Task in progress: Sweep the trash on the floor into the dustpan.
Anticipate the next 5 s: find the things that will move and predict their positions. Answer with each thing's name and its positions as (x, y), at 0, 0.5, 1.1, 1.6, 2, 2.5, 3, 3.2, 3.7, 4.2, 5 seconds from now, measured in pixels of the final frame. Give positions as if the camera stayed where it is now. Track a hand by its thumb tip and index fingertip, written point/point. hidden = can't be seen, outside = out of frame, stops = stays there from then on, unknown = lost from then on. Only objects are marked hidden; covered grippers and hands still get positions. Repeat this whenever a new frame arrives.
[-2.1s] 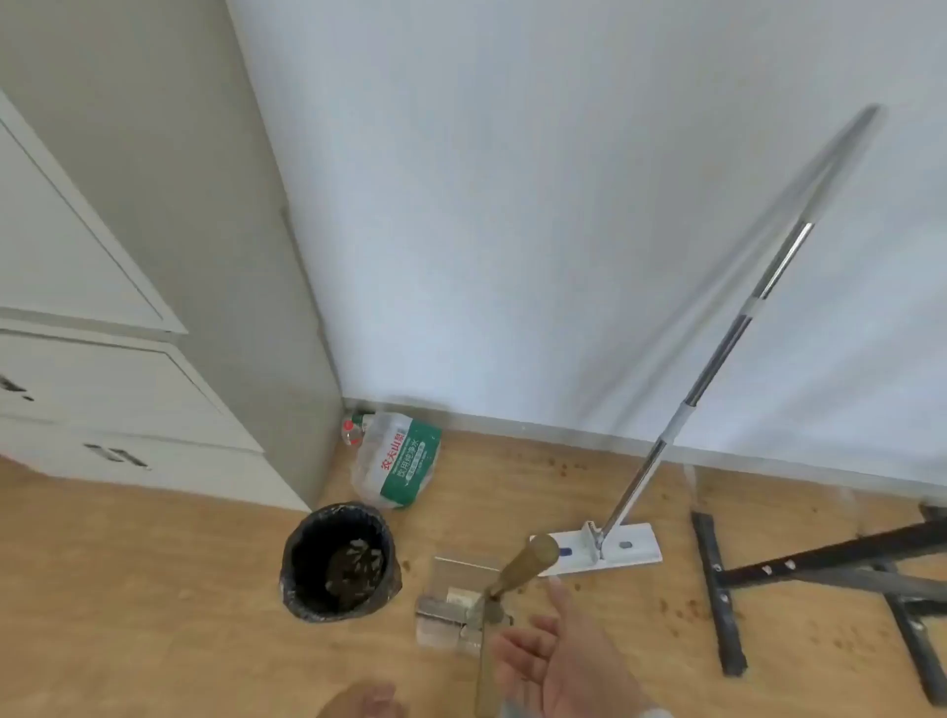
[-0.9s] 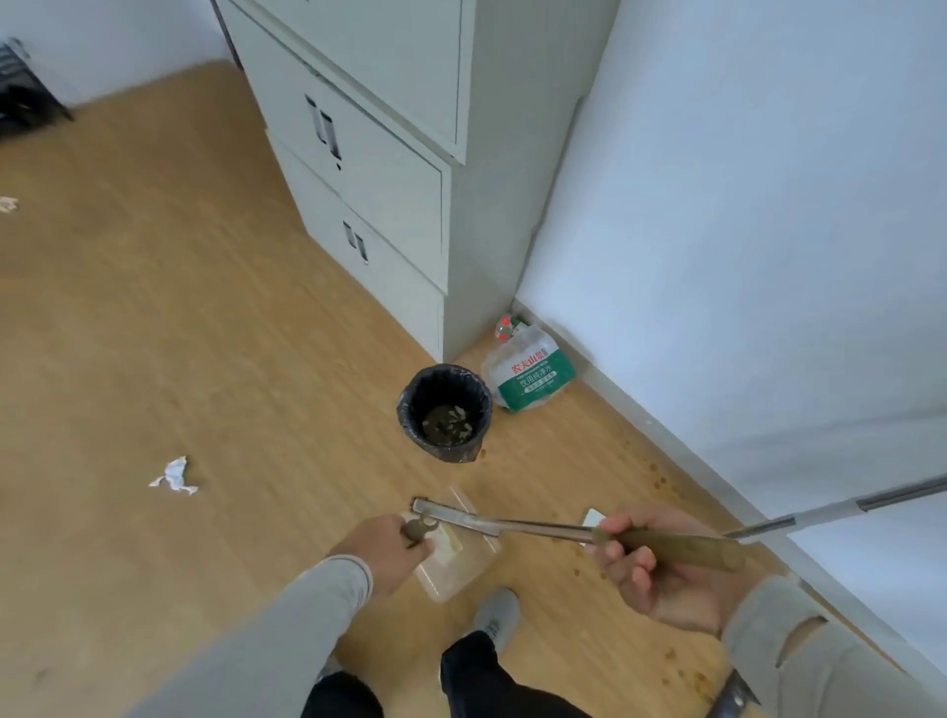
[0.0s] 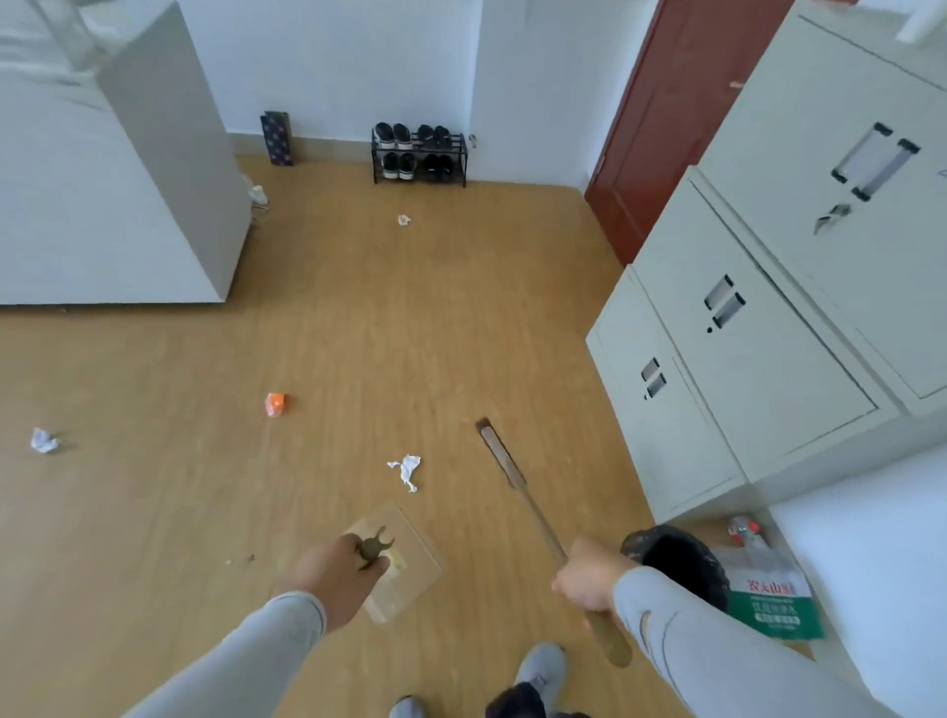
long-handled broom: (542, 526) (508, 439) (466, 418) (444, 430) (442, 360) (469, 277) (511, 216) (517, 194) (531, 161) (557, 140) (559, 118)
clear plastic dustpan: (394, 564) (378, 467) (367, 417) (338, 427) (325, 391) (387, 257) (430, 175) (432, 159) (459, 128) (500, 100) (500, 84)
crumpled white tissue: (407, 471) (407, 471) (407, 471) (337, 442) (319, 412) (387, 272) (432, 185) (433, 166) (457, 131) (501, 104) (499, 88)
left hand: (383, 554)/(365, 570) (352, 460)/(339, 477) (353, 423)/(343, 435) (315, 437)/(315, 437) (299, 386)/(301, 387) (355, 243)/(349, 249) (399, 159)/(394, 164) (407, 140)/(403, 146) (440, 111)/(436, 116) (482, 85)/(477, 89) (490, 81)/(487, 84)
right hand: (566, 583)/(568, 584) (560, 466)/(560, 477) (498, 431)/(494, 438) (490, 413)/(489, 422) (470, 358)/(472, 368) (488, 282)/(492, 280) (526, 211)/(526, 206) (527, 186)/(528, 180) (537, 151)/(539, 142) (564, 126)/(568, 117) (564, 102)/(564, 96)

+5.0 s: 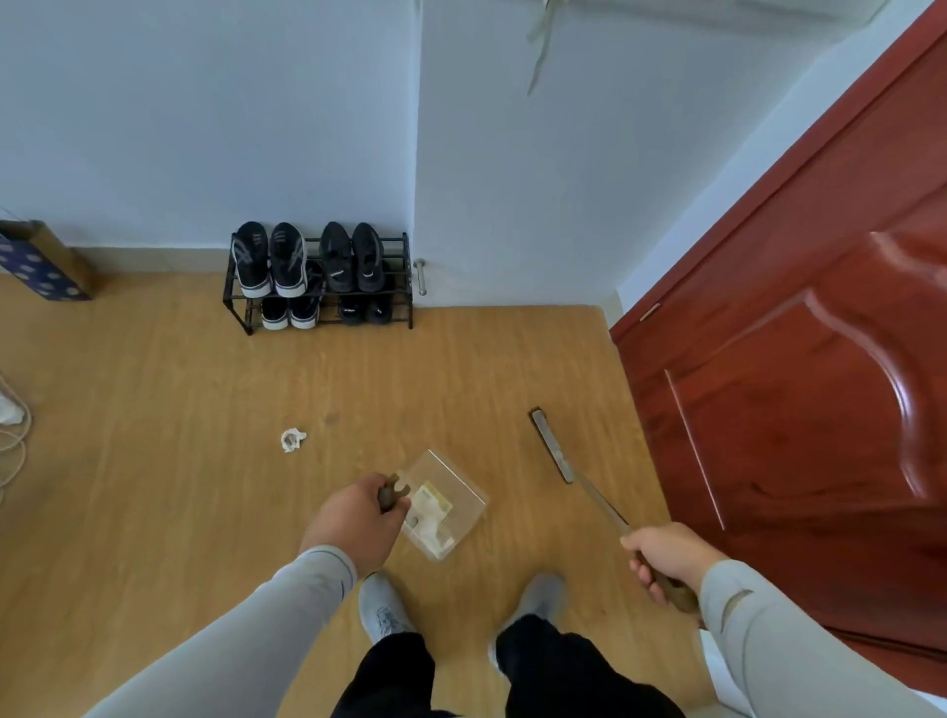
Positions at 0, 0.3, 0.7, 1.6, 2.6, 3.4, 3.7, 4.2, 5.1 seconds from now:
long-handled broom: (604, 505) (644, 432) (646, 381) (635, 371) (626, 368) (574, 422) (566, 369) (488, 398) (475, 401)
clear plastic dustpan: (436, 505) (488, 452) (532, 412) (522, 407) (513, 413) (468, 436) (458, 436) (413, 430) (405, 428)
crumpled white tissue: (431, 533) (474, 488) (514, 448) (506, 446) (501, 452) (463, 472) (457, 471) (416, 466) (410, 467)
left hand: (404, 494)/(393, 504) (461, 447)/(449, 454) (512, 429)/(503, 428) (506, 419)/(496, 419) (496, 429)/(484, 428) (448, 443)/(436, 446) (425, 450)/(414, 455) (382, 445)/(375, 458) (383, 438)/(377, 450)
right hand: (630, 555)/(638, 573) (665, 472)/(673, 484) (669, 420)/(662, 428) (676, 407)/(662, 399) (674, 398)/(657, 400) (647, 416)/(622, 406) (623, 383)/(603, 371) (539, 430)/(523, 425) (535, 427)/(527, 432)

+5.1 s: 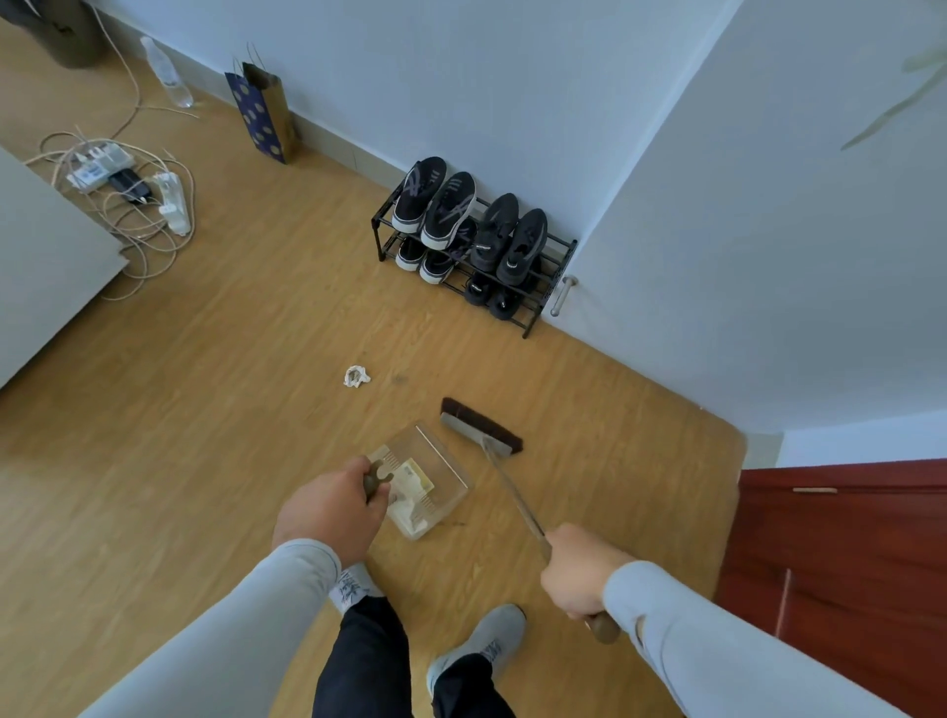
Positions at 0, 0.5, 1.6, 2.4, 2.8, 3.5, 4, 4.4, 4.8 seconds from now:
long-handled broom: (516, 497) (544, 493) (385, 415) (378, 422) (375, 435) (330, 457) (430, 390) (329, 456) (329, 447)
clear plastic dustpan: (416, 480) (391, 483) (221, 405) (215, 405) (208, 405) (206, 408) (209, 410) (215, 409) (194, 405)
crumpled white tissue: (405, 512) (382, 522) (204, 440) hidden hidden hidden hidden hidden (184, 439)
left hand: (383, 476)/(370, 483) (373, 476)/(360, 485) (189, 405)/(180, 412) (198, 410)/(187, 419) (196, 404)/(191, 412) (197, 403)/(184, 412) (193, 412)/(182, 421) (200, 406)/(188, 415) (155, 418)/(147, 427)
right hand: (567, 590)/(554, 582) (638, 558)/(621, 509) (427, 492)/(429, 448) (394, 491)/(406, 461) (457, 488)/(460, 445) (377, 513)/(385, 468) (461, 449)/(478, 408) (364, 529)/(369, 510) (384, 494)/(394, 450)

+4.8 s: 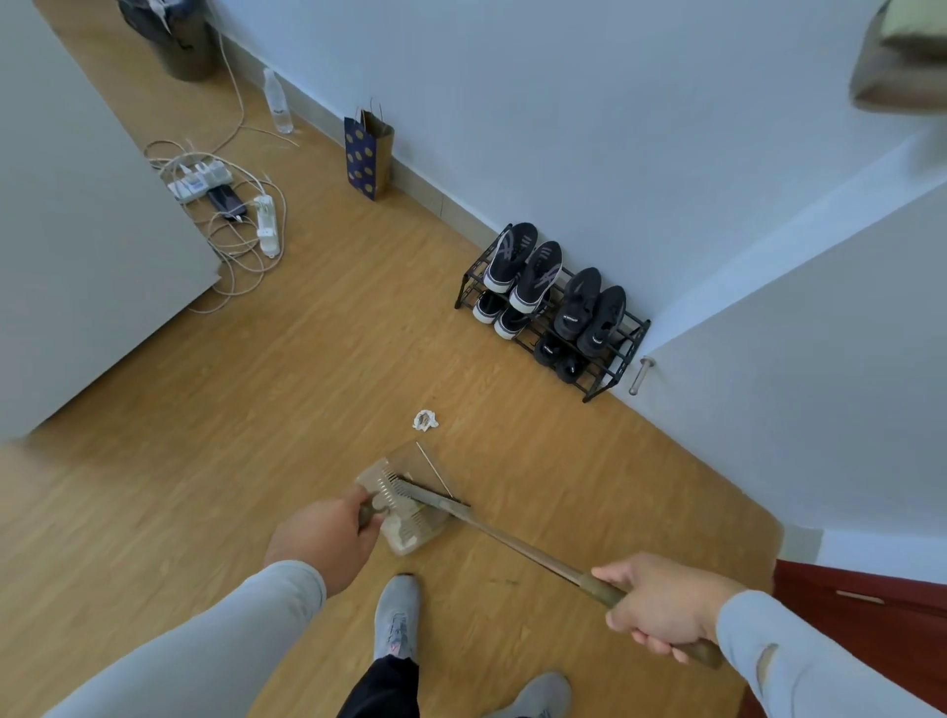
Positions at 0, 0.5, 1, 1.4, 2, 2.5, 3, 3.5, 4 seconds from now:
long-handled broom: (533, 554) (554, 497) (515, 438) (464, 497) (470, 478) (524, 444) (472, 522) (567, 539) (475, 564)
clear plastic dustpan: (410, 496) (364, 473) (364, 470) (356, 460) (358, 457) (358, 459) (360, 465) (351, 505) (343, 509)
crumpled white tissue: (402, 530) (359, 511) (349, 504) (346, 497) (351, 491) (348, 498) (351, 496) (332, 532) (328, 539)
small white paper wad: (425, 420) (425, 420) (425, 420) (395, 431) hidden hidden hidden (341, 500) (336, 506)
left hand: (380, 507)/(367, 512) (334, 493)/(320, 501) (337, 458)/(323, 470) (339, 445)/(325, 451) (341, 446)/(327, 452) (341, 445)/(329, 451) (342, 445)/(330, 451) (300, 496)/(285, 501) (298, 517)/(283, 526)
right hand: (616, 621)/(589, 562) (662, 570)/(628, 508) (548, 486)/(545, 454) (506, 552)/(503, 516) (500, 537)/(495, 514) (579, 507)/(575, 471) (533, 586)/(523, 538) (608, 628)/(612, 578) (539, 641)/(531, 608)

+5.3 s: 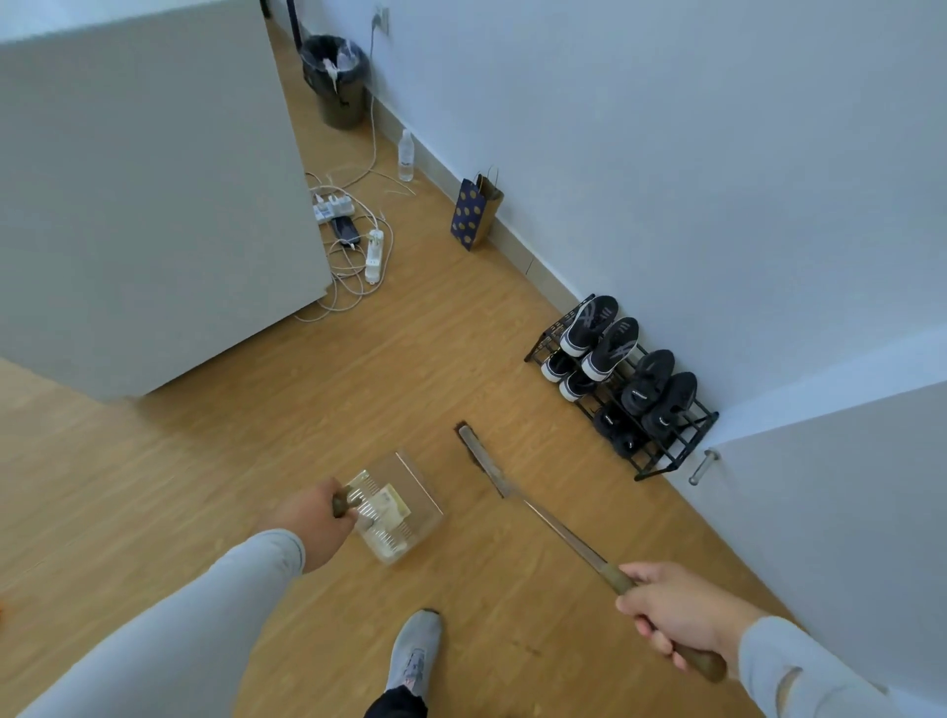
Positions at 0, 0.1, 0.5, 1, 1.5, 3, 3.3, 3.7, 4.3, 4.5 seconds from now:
long-handled broom: (562, 531) (573, 543) (502, 655) outside outside outside outside outside outside outside
clear plastic dustpan: (392, 506) (386, 534) outside outside outside outside outside outside outside outside
crumpled white tissue: (382, 539) (374, 568) outside outside outside outside outside outside hidden hidden
small white paper wad: (380, 511) (371, 538) outside outside outside outside outside outside outside outside
left hand: (353, 507)/(343, 510) (337, 534)/(330, 535) outside outside unknown
right hand: (625, 604)/(609, 580) (631, 613)/(617, 600) (579, 706)/(568, 702) outside outside outside outside outside outside outside

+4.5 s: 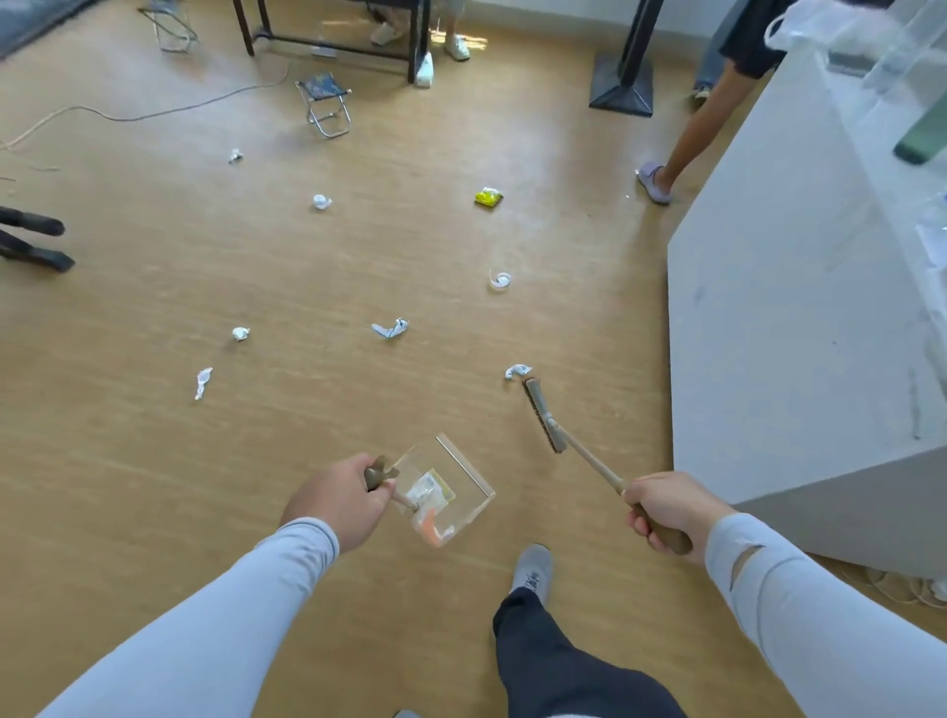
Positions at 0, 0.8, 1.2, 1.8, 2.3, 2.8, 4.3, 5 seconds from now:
long-handled broom: (592, 459) (605, 308) (558, 276) (556, 274) (555, 280) (543, 280) (575, 157) (580, 153)
clear plastic dustpan: (440, 490) (479, 309) (469, 283) (479, 284) (475, 281) (469, 281) (509, 182) (493, 181)
small white paper wad: (422, 493) (464, 309) (460, 282) hidden hidden hidden hidden hidden
orange wrapper: (428, 526) (467, 331) (453, 299) (466, 295) (463, 294) (458, 295) (509, 195) (494, 193)
crumpled blue-white paper: (518, 370) (518, 370) (518, 370) (473, 266) (462, 271) (457, 272) (495, 179) (480, 180)
coiled white strip: (500, 281) (500, 281) (500, 281) (500, 281) (500, 281) (500, 281) (500, 281) (494, 164)
left hand: (390, 478)/(382, 479) (447, 289)/(439, 293) (452, 269)/(451, 273) (458, 274)/(455, 277) (458, 272)/(455, 275) (456, 272)/(454, 274) (487, 177)/(482, 182) (471, 177)/(465, 184)
right hand: (636, 503)/(625, 509) (635, 334)/(623, 337) (583, 298)/(580, 298) (598, 282)/(595, 287) (576, 302)/(573, 298) (573, 300)/(572, 297) (599, 169)/(594, 180) (626, 148)/(616, 153)

